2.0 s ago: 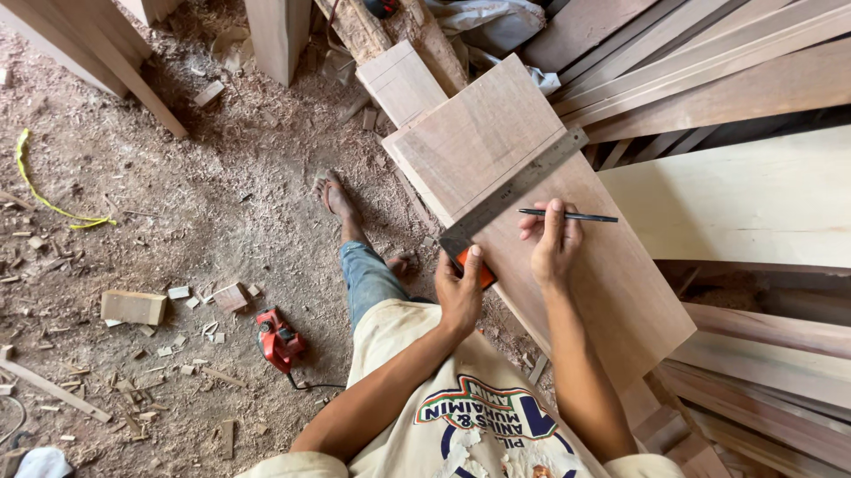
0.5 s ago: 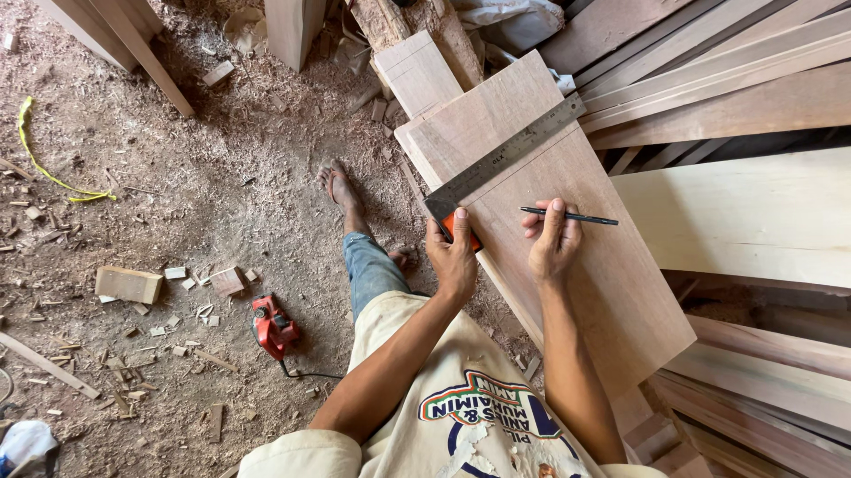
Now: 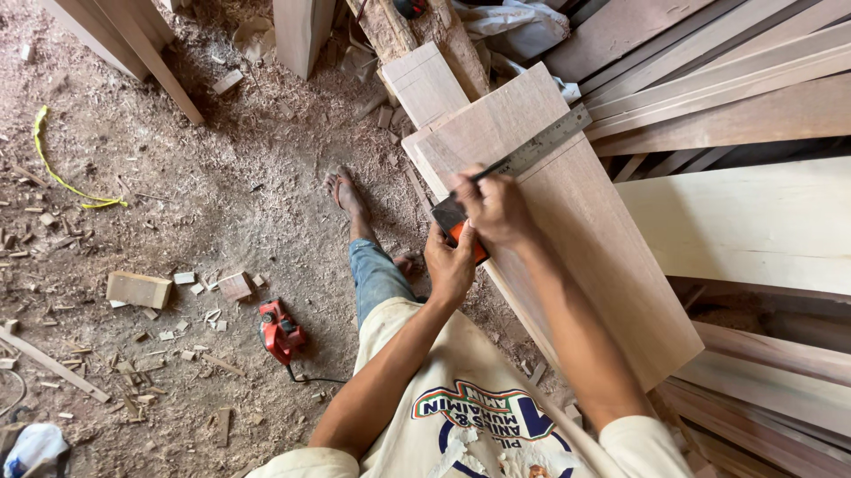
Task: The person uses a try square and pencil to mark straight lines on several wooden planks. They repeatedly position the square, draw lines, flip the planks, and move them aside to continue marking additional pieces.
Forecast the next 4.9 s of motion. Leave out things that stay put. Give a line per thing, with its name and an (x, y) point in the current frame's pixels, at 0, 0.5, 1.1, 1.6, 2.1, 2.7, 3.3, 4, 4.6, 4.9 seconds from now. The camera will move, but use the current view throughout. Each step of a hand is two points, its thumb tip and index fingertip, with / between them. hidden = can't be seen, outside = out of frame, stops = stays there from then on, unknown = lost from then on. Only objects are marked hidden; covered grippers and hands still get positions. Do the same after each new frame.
steel try square with orange handle: (511, 166) (488, 178) (488, 148) (605, 267) (627, 336) (643, 351) stops
black pencil: (484, 174) (535, 124) (611, 187) (591, 335) (577, 380) (586, 386) (584, 384) (586, 383) (589, 387) (594, 390)
left hand: (470, 221)/(463, 215) (469, 218)/(463, 218) (461, 199)/(454, 196) (584, 337)/(604, 327) (571, 374)/(608, 369) (580, 384)/(618, 384) (580, 381)/(619, 385) (581, 380)/(619, 384) stops
right hand: (461, 179)/(463, 188) (535, 113)/(528, 118) (588, 177)/(569, 184) (581, 326)/(570, 320) (580, 365)/(565, 362) (594, 373)/(583, 367) (591, 369)/(583, 359) (591, 368)/(583, 362) (594, 372)/(583, 367) (599, 374)/(587, 370)

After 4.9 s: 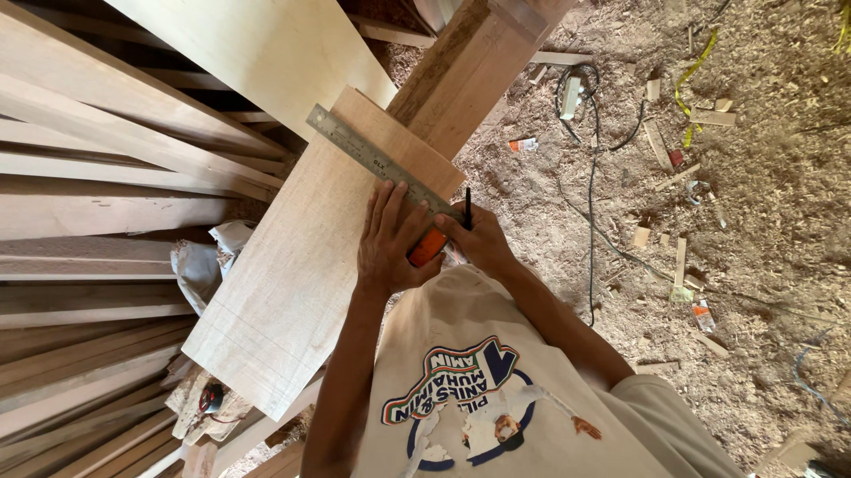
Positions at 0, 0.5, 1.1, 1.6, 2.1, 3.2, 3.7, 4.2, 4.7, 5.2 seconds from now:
steel try square with orange handle: (392, 171) (394, 182) (398, 191) (387, 180) (387, 184) (395, 205) (397, 152) (411, 102) (382, 136) (404, 93)
black pencil: (468, 210) (469, 157) (351, 126) (459, 228) (346, 119) (469, 238) (452, 239) (431, 177) (414, 166) hidden
wide wooden plank with pencil lines: (322, 250) (322, 250) (322, 250) (322, 250) (322, 250) (322, 250) (322, 250) (314, 274) (317, 273) (327, 335)
left hand: (439, 254)/(429, 207) (438, 266)/(415, 195) (434, 275)/(414, 198) (434, 270)/(415, 204) (436, 269)/(408, 201) (390, 264)/(379, 241) (288, 364)/(290, 357) (248, 441)/(256, 435) (277, 435)/(293, 424) outside
right hand: (439, 218)/(443, 226) (455, 149)/(449, 166) (333, 128)/(338, 120) (440, 224)/(445, 219) (323, 122)/(328, 117) (443, 246)/(446, 254) (480, 208)/(466, 214) (413, 193)/(416, 173) (397, 187)/(410, 181) (427, 158)/(457, 159)

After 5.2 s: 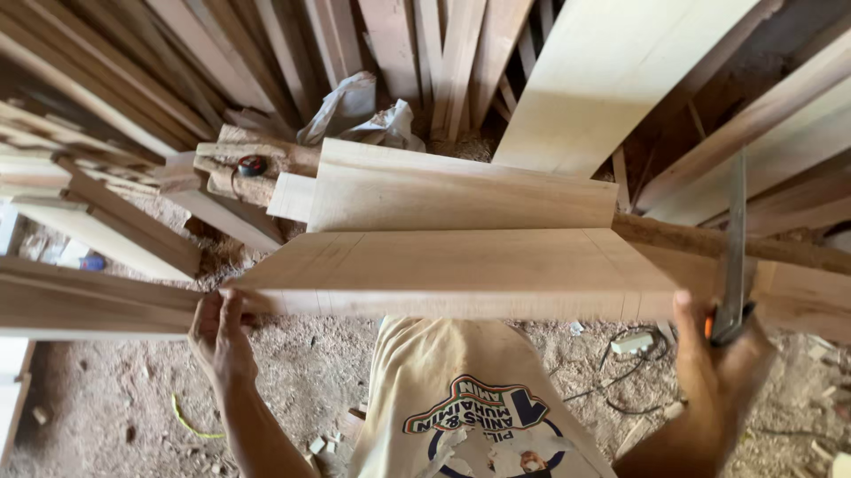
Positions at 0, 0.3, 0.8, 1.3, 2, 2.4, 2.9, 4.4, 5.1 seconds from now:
steel try square with orange handle: (735, 259) (705, 145) (646, 199) (609, 278) (532, 233) (555, 229) (590, 231) (591, 235) (579, 241)
black pencil: hidden hidden hidden (576, 287) (625, 265) (620, 295) (634, 288) (629, 290) (624, 245)
wide wooden plank with pencil lines: (455, 272) (456, 203) (459, 204) (482, 207) stops
left hand: (229, 292)/(238, 288) (244, 186)/(234, 177) (328, 150)/(326, 146) (434, 201)/(439, 181) (529, 198)/(521, 179) (551, 210)/(544, 181) (579, 218)/(580, 186) (581, 215)/(582, 189) (574, 237)/(572, 180)
right hand: (686, 297)/(692, 319) (647, 196)/(644, 196) (617, 205)/(627, 221) (554, 264)/(589, 264) (608, 257)/(598, 253) (649, 294)/(615, 290) (663, 295)/(633, 281) (657, 297)/(628, 284) (628, 241)/(613, 234)

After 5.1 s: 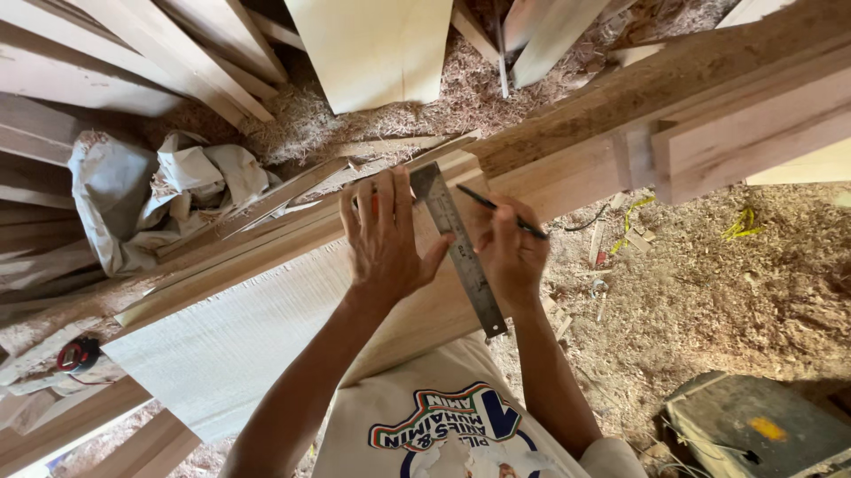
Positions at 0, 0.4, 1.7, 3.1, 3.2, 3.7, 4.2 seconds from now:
steel try square with orange handle: (455, 239) (451, 235) (455, 239) (251, 354) (254, 353) (250, 352) (261, 355)
black pencil: (503, 212) (533, 348) (570, 323) (313, 273) (311, 272) (303, 270) (314, 267)
left hand: (448, 232)/(399, 170) (456, 259)/(393, 171) (426, 233)/(397, 172) (290, 303)/(265, 284) (293, 300)/(267, 278) (298, 297)/(271, 273) (294, 293)/(263, 274)
right hand: (504, 209)/(485, 202) (520, 330)/(517, 322) (558, 304)/(543, 306) (309, 284)/(283, 267) (311, 284)/(282, 267) (301, 281)/(274, 265) (312, 276)/(287, 261)

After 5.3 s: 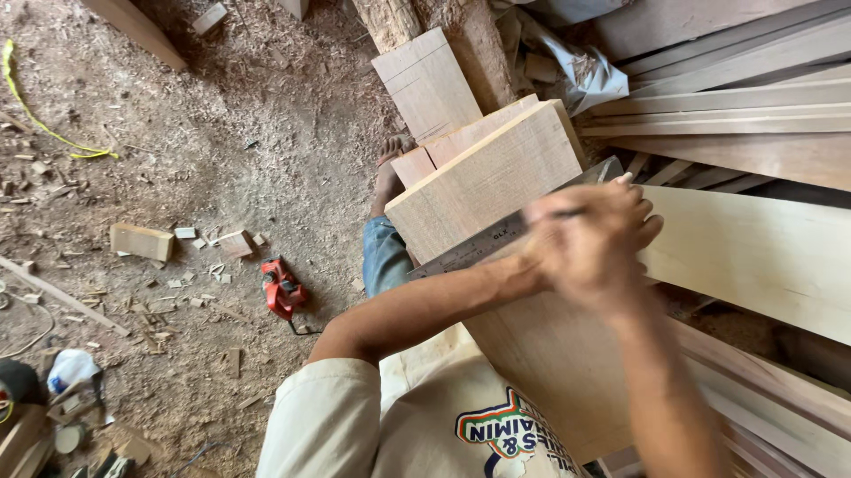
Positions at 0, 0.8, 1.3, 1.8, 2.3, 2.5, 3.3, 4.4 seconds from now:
steel try square with orange handle: (503, 232) (515, 224) (520, 222) (543, 217) (546, 210) (545, 210) (543, 210) (485, 244)
black pencil: (565, 212) (707, 202) (640, 234) (642, 233) (635, 236) (631, 237) (637, 230) hidden
left hand: (629, 260)/(643, 224) (641, 260)/(649, 209) (635, 246)/(650, 194) (651, 248)/(657, 199) (638, 247)/(645, 201) (640, 246)/(647, 199) (642, 237)/(647, 193) (653, 242)/(660, 198)
right hand: (536, 220)/(540, 215) (780, 182)/(717, 191) (620, 238)/(626, 202) (618, 236)/(624, 205) (618, 233)/(629, 203) (617, 234)/(628, 204) (626, 230)/(627, 202) (518, 225)/(518, 219)

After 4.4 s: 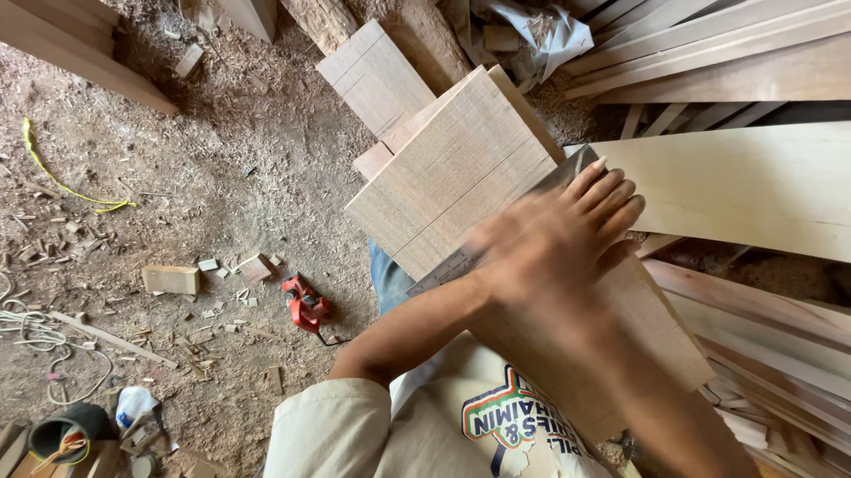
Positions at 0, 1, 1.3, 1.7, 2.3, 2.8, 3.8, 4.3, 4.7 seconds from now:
steel try square with orange handle: (459, 263) (492, 236) (523, 217) (539, 198) (518, 197) (583, 254) (689, 346) (579, 338) (550, 348)
black pencil: hidden (592, 157) (412, 332) (448, 285) hidden hidden (643, 366) (551, 363) (532, 372)
wide wooden plank with pencil lines: (529, 259) (529, 259) (529, 259) (529, 259) (529, 259) (529, 259) (552, 276) (514, 258) (533, 274)
left hand: (631, 249)/(635, 203) (622, 242)/(638, 199) (659, 227)/(652, 185) (648, 221)/(642, 183) (624, 219)/(616, 181) (732, 463)/(721, 459) (448, 179)/(408, 159) (420, 231)/(392, 212) (428, 283)/(428, 256)
right hand: (485, 246)/(485, 239) (554, 165)/(561, 171) (416, 311)/(419, 299) (439, 296)/(439, 285) (646, 222)/(630, 230) (582, 378)/(586, 378) (644, 353)/(641, 343) (552, 355)/(551, 338) (524, 365)/(532, 341)

